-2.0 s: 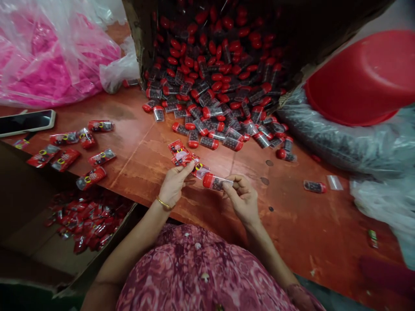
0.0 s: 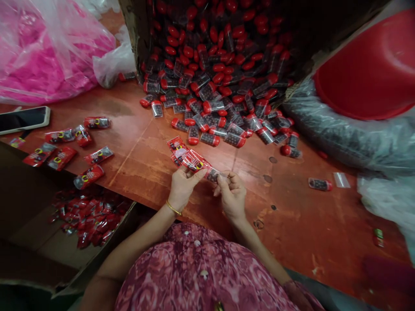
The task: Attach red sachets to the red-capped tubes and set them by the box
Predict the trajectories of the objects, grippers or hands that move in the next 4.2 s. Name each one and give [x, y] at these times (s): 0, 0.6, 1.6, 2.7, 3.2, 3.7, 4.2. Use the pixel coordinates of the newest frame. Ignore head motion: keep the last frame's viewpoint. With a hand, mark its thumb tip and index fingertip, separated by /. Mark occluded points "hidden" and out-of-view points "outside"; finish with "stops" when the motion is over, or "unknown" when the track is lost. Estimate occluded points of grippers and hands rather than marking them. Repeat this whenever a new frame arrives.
red-capped clear tube: [210, 173] [201, 164] [108, 160] stops
red printed sachet: [197, 162] [199, 159] [108, 160] stops
red-capped clear tube: hidden hidden [208, 140] [227, 163] [227, 163] [227, 163] [228, 167]
red printed sachet: hidden hidden [186, 163] [188, 145] [196, 151] [197, 153] [194, 156]
left hand: [207, 170]/[201, 164] [206, 165]/[207, 174] [98, 149]/[122, 143] [184, 154]/[182, 144] [188, 162]/[186, 167] [198, 160]/[196, 162] [193, 153]/[190, 159]
right hand: [218, 176]/[219, 177] [210, 173]/[210, 176] [212, 147]/[208, 140] [188, 151]/[190, 157] [201, 151]/[200, 160] [202, 154]/[200, 161] [221, 169]/[225, 163]

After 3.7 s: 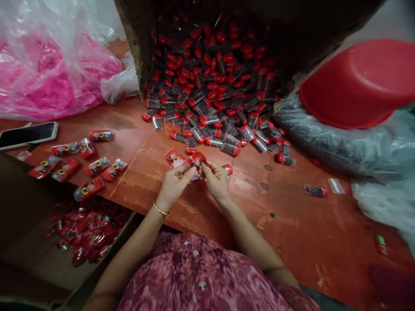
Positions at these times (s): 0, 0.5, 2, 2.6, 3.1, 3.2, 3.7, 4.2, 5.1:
red-capped clear tube: [226, 170] [226, 175] [217, 183] [199, 177] [128, 160] [113, 161] [109, 160] stops
red printed sachet: [196, 162] [193, 165] [199, 166] [187, 168] [126, 160] [112, 161] stops
red-capped clear tube: hidden hidden hidden hidden [228, 147] [226, 151] [225, 174] [229, 173] [225, 174]
red printed sachet: hidden hidden hidden hidden [192, 171] [192, 171] [193, 169] [194, 162] [191, 168]
left hand: [197, 169]/[195, 171] [192, 162]/[189, 168] [208, 178]/[203, 172] [200, 168]/[199, 173] [120, 154]/[134, 154] [107, 158]/[129, 151] [194, 169]/[196, 169] [192, 166]/[191, 157] [194, 164]/[191, 168]
right hand: [200, 163]/[198, 170] [220, 177]/[223, 171] [217, 186]/[217, 183] [206, 184]/[202, 177] [223, 151]/[226, 144] [226, 155]/[225, 148] [227, 180]/[222, 174] [199, 165]/[197, 167] [218, 174]/[224, 170]

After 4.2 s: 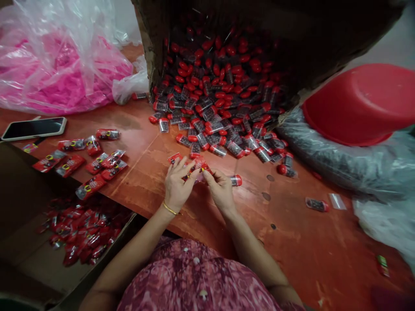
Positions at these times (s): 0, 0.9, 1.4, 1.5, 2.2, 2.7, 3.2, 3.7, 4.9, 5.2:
red-capped clear tube: [233, 181] [228, 181] [235, 179] [236, 182] [219, 200] [214, 196] [214, 193] [215, 200] [208, 183] [198, 174]
red printed sachet: [198, 167] [195, 173] [198, 175] [199, 174] [200, 178] [200, 176] [199, 178] [201, 178] [195, 173] [194, 171]
left hand: [196, 171]/[196, 162] [199, 169]/[195, 173] [202, 171]/[198, 176] [203, 173]/[199, 176] [201, 175]/[200, 179] [204, 175]/[202, 179] [204, 174]/[201, 177] [205, 179]/[204, 186] [209, 177]/[206, 176] [209, 176]/[205, 175]
right hand: [204, 171]/[201, 173] [221, 181]/[226, 177] [232, 188]/[239, 180] [226, 184]/[244, 175] [222, 198]/[216, 198] [218, 193]/[212, 193] [219, 192]/[212, 190] [220, 196]/[212, 196] [212, 187]/[212, 184] [209, 186]/[210, 184]

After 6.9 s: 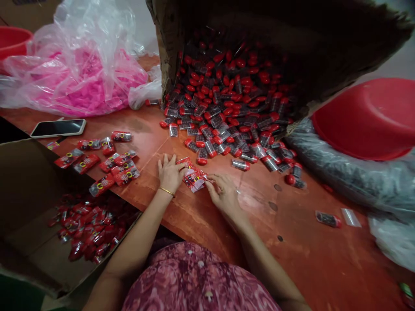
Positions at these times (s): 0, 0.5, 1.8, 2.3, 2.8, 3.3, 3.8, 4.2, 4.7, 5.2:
red-capped clear tube: [217, 186] [233, 188] [232, 191] [225, 201] [225, 195] [219, 187] [218, 183] [212, 183] [197, 175] [121, 170]
red printed sachet: [195, 178] [199, 174] [207, 175] [212, 180] [210, 178] [209, 178] [208, 175] [203, 176] [195, 173] [121, 170]
red-capped clear tube: [241, 164] [241, 164] [241, 164] [241, 164] [241, 164] [241, 164] [241, 164] [241, 164] [241, 164] [237, 175]
left hand: [186, 170]/[187, 166] [195, 171]/[198, 167] [209, 176]/[204, 178] [213, 179]/[209, 185] [216, 184]/[212, 187] [221, 185]/[217, 188] [219, 182]/[216, 184] [217, 185]/[213, 187] [209, 178]/[208, 181] [175, 160]/[175, 159]
right hand: [207, 182]/[205, 179] [202, 174]/[200, 170] [228, 193]/[231, 192] [224, 201]/[220, 198] [223, 196]/[220, 193] [220, 191]/[219, 191] [222, 186]/[223, 187] [216, 188]/[216, 189] [207, 182]/[212, 186] [231, 181]/[229, 182]

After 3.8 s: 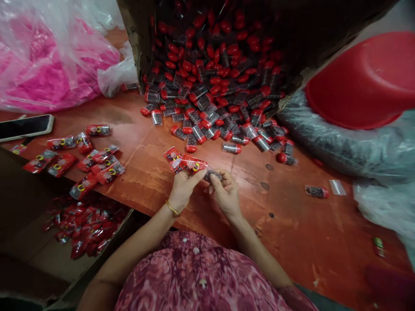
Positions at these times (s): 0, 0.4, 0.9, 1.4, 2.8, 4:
red-capped clear tube: [206, 172] [200, 173] [184, 166] [101, 169] stops
red printed sachet: [195, 164] [190, 166] [182, 164] [101, 169] stops
red-capped clear tube: [231, 148] [231, 148] [231, 148] [227, 161] [238, 178] [243, 213]
red printed sachet: hidden hidden hidden [183, 169] [197, 169] [224, 187]
left hand: [207, 171]/[204, 173] [205, 174]/[201, 177] [196, 167]/[196, 170] [159, 152]/[160, 151] [200, 176]/[196, 166] [226, 185]/[218, 184]
right hand: [210, 175]/[212, 175] [203, 177]/[205, 178] [195, 172]/[201, 175] [222, 167]/[219, 168] [205, 171]/[200, 179] [244, 211]/[242, 206]

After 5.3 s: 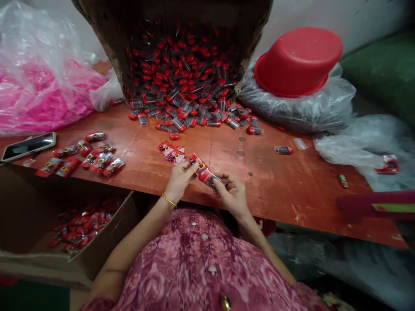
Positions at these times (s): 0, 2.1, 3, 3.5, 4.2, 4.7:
red-capped clear tube: [210, 179] [104, 149] stops
red printed sachet: [198, 166] [103, 150] stops
red-capped clear tube: hidden [232, 127] [228, 146] [228, 146] [228, 147] [216, 157]
red printed sachet: hidden [177, 157] [177, 157] [184, 142] [191, 146] [196, 146]
left hand: [202, 164]/[200, 167] [164, 146]/[156, 144] [172, 152]/[174, 151] [182, 145]/[180, 143] [191, 142]/[188, 146] [196, 141]/[194, 147]
right hand: [214, 179]/[214, 178] [225, 119]/[228, 115] [204, 150]/[201, 150] [188, 141]/[187, 151] [227, 155]/[224, 146] [218, 164]/[214, 166]

